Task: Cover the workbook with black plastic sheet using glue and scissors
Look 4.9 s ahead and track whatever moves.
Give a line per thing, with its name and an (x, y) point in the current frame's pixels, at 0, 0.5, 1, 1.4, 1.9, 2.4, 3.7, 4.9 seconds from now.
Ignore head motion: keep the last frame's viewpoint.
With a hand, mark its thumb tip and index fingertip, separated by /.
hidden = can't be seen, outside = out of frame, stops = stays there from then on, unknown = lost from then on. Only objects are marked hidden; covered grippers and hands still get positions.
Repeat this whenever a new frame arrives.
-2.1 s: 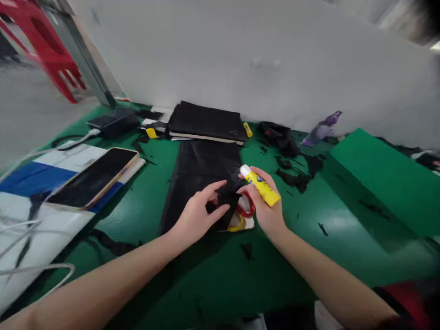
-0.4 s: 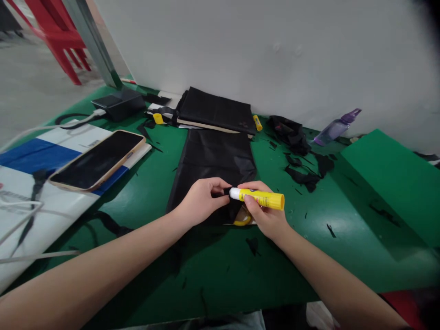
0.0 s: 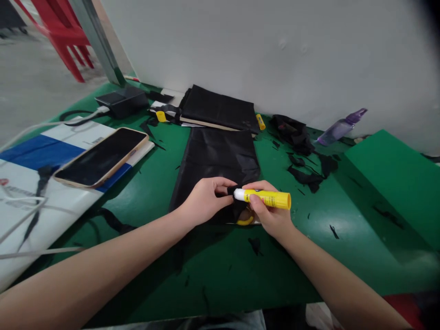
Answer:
yellow glue stick: (263, 197) (265, 202) (263, 204) (287, 202) (263, 194) (280, 206) (265, 194) (260, 194)
left hand: (232, 199)/(236, 188) (232, 202)/(237, 198) (233, 202)/(238, 198) (237, 198)/(237, 196) (233, 199)/(235, 198) (235, 195)/(234, 195) (236, 199)/(237, 192) (235, 200)/(236, 197)
right hand: (248, 196)/(245, 192) (249, 201)/(246, 200) (247, 206)/(245, 206) (274, 197)/(266, 194) (250, 194)/(251, 194) (264, 203)/(260, 202) (253, 194)/(251, 188) (252, 194)/(245, 196)

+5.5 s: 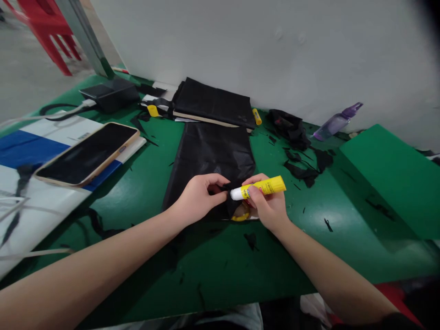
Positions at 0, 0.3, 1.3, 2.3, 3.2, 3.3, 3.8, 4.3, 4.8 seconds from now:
yellow glue stick: (258, 189) (255, 201) (276, 154) stops
left hand: (227, 195)/(232, 189) (229, 193)/(232, 189) (231, 192)/(233, 186) (229, 193)/(232, 186) (233, 191)/(230, 189) (233, 191)/(228, 190) (236, 187)/(233, 188) (240, 197)/(230, 204) (242, 202)/(239, 205)
right hand: (247, 187)/(243, 189) (243, 203)/(242, 204) (277, 157)/(270, 153) (232, 206)/(240, 197) (250, 183)/(249, 185) (250, 182)/(249, 184) (257, 180)/(255, 181) (255, 180)/(255, 179) (254, 186)/(245, 185)

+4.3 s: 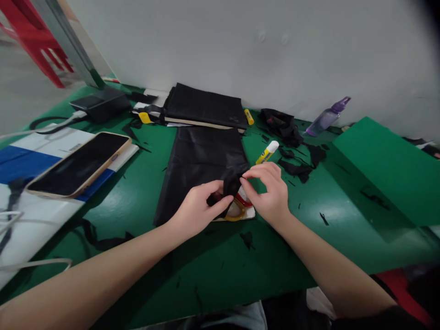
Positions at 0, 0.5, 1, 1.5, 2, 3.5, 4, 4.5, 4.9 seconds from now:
left hand: (232, 197)/(223, 205) (234, 202)/(232, 205) (237, 198)/(235, 202) (235, 208)/(225, 215) (230, 205)/(224, 215) (220, 201)/(232, 189) (222, 204)/(230, 192) (225, 205)/(231, 193) (208, 210)/(226, 195)
right hand: (246, 179)/(245, 179) (245, 185)/(236, 185) (248, 188)/(235, 191) (250, 184)/(246, 194) (258, 181)/(249, 191) (261, 182)/(250, 191) (257, 178)/(249, 183) (247, 183)/(239, 183) (255, 186)/(232, 180)

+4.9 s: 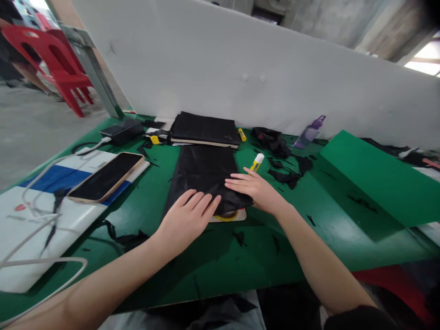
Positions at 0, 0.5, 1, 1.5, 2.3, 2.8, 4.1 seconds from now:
yellow glue stick: (256, 163) (256, 163) (256, 163) (256, 163) (255, 163) (246, 147) (241, 142)
red and yellow scissors: (229, 214) (229, 214) (229, 214) (229, 214) hidden hidden (232, 198)
left hand: (205, 209)/(219, 197) (172, 216)/(185, 198) (191, 229)/(197, 202) (201, 212)/(212, 198) (196, 217)/(203, 200) (195, 212)/(203, 210) (173, 201)/(178, 172)
right hand: (245, 191)/(225, 186) (248, 188)/(227, 185) (245, 202)/(234, 191) (242, 195)/(239, 194) (250, 169)/(254, 168) (243, 152)/(247, 153) (241, 179)/(239, 181)

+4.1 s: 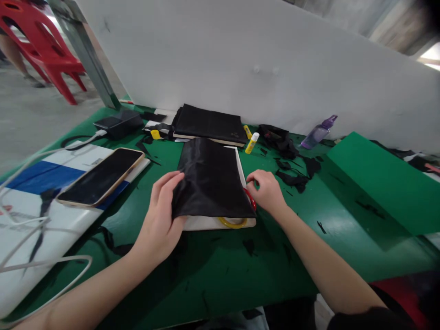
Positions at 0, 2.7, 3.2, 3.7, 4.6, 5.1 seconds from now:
black plastic sheet: (210, 180) hidden (219, 166) (182, 185) (165, 207) (163, 202)
paper workbook: (212, 190) hidden (254, 195) (236, 192) (231, 190) (231, 190)
red and yellow scissors: (245, 205) (287, 187) (309, 195) (293, 184) (227, 195) (257, 176)
right hand: (252, 182)/(248, 185) (277, 196)/(264, 199) (299, 202)/(290, 202) (284, 194)/(287, 186) (232, 209)/(235, 201) (257, 192)/(259, 182)

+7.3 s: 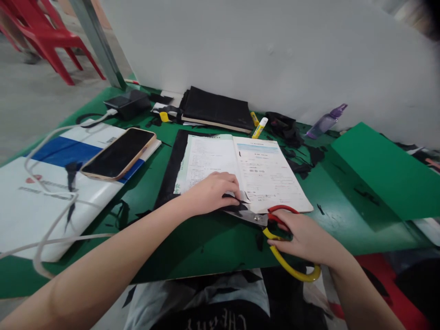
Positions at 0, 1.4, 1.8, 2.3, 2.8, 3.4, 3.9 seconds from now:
red and yellow scissors: (263, 221) (261, 218) (258, 216) (260, 218) (258, 212) (251, 208) (248, 206)
left hand: (240, 202)/(239, 204) (240, 200)/(239, 201) (240, 200)/(240, 201) (239, 194)/(238, 194) (233, 187)/(231, 187) (238, 190)/(236, 189) (238, 188)/(235, 187)
right hand: (271, 242)/(274, 227) (268, 246)/(272, 221) (263, 242)/(267, 219) (261, 233)/(271, 223) (262, 234)/(266, 211) (252, 229)/(259, 207) (249, 226)/(260, 211)

